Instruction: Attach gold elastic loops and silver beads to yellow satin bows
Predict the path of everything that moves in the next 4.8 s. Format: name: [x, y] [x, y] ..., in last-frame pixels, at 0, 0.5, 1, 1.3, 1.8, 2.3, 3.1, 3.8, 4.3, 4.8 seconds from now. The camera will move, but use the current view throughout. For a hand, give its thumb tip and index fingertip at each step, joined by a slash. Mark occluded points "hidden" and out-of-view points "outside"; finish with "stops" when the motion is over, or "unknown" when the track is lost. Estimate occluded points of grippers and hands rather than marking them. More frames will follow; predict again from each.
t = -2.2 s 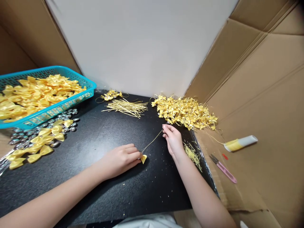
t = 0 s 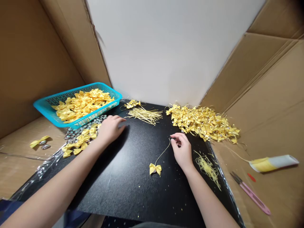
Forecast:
gold elastic cord: hidden hidden hidden [160, 142] [159, 142] [158, 138] [157, 151] [158, 150] [158, 151] [156, 154]
left hand: [125, 125]/[126, 122] [148, 122]/[146, 122] [152, 128]/[148, 130] [161, 141]/[157, 144] [158, 144]/[152, 142] [154, 135]/[155, 138] [160, 142]/[161, 140] [162, 146]/[162, 142] [162, 147]/[162, 143] [157, 146]/[158, 144]
right hand: [173, 139]/[170, 138] [173, 140]/[169, 138] [167, 141]/[164, 136] [162, 143]/[160, 144] [165, 143]/[164, 145] [167, 143]/[165, 145] [162, 145]/[161, 144] [162, 145]/[160, 144] [162, 145]/[160, 143] [159, 149]/[162, 140]

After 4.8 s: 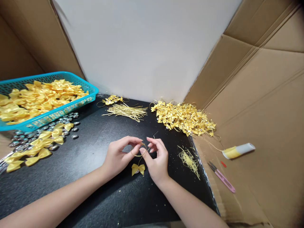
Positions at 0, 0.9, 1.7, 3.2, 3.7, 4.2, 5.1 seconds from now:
yellow satin bow with bead and thread: [138, 169] [138, 169] [140, 168] [141, 157] [141, 146] stops
gold elastic cord: [138, 155] [139, 154] [146, 147] [148, 146] [144, 154] [143, 154] [141, 154]
left hand: [140, 146]/[141, 143] [140, 147]/[142, 145] [135, 169]/[134, 167] [143, 159]/[141, 159] [143, 148]/[142, 148] [144, 150]/[142, 146] [144, 149]/[141, 149]
right hand: [142, 149]/[145, 139] [146, 148]/[144, 145] [151, 143]/[150, 148] [146, 142]/[148, 144] [146, 147]/[145, 149] stops

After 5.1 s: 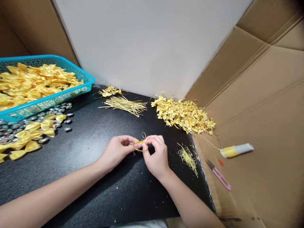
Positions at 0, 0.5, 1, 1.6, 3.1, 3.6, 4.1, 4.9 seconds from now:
yellow satin bow with bead and thread: [141, 142] [142, 143] [139, 142] [138, 144] [143, 82] [134, 77] [154, 124] [154, 117]
gold elastic cord: [140, 150] [140, 150] [140, 144] [139, 145] [136, 82] [139, 101] [143, 119] [142, 111]
left hand: [144, 146]/[140, 145] [144, 146]/[141, 145] [141, 145]/[137, 147] [139, 146]/[136, 149] [145, 81]/[141, 88] [135, 75]/[135, 84] [159, 124]/[153, 128] [156, 113]/[147, 118]
right hand: [145, 145]/[143, 148] [146, 145]/[143, 148] [142, 147]/[139, 144] [140, 151]/[140, 157] [176, 97]/[177, 99] [169, 101]/[171, 102] unknown

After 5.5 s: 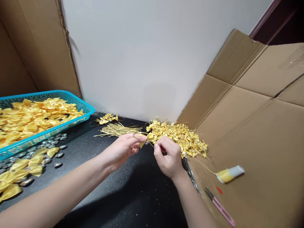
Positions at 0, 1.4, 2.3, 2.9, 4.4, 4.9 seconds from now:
left hand: [149, 138]/[143, 141] [150, 139]/[140, 146] [149, 139]/[148, 138] [149, 138]/[148, 136] [151, 140]/[148, 140] [150, 138]/[146, 136]
right hand: [158, 145]/[158, 155] [153, 139]/[151, 144] [153, 139]/[152, 144] [156, 140]/[153, 145] [154, 140]/[151, 146] [156, 139]/[153, 144]

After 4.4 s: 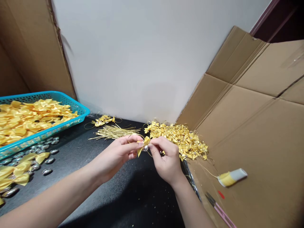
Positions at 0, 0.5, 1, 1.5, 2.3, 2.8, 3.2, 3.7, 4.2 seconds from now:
right hand: [151, 144]/[147, 151] [153, 143]/[149, 149] [153, 144]/[149, 151] [149, 143]/[148, 148] [150, 142]/[149, 147] [153, 145]/[151, 153] [153, 146]/[153, 154] [150, 143]/[149, 149] [149, 144]/[148, 150]

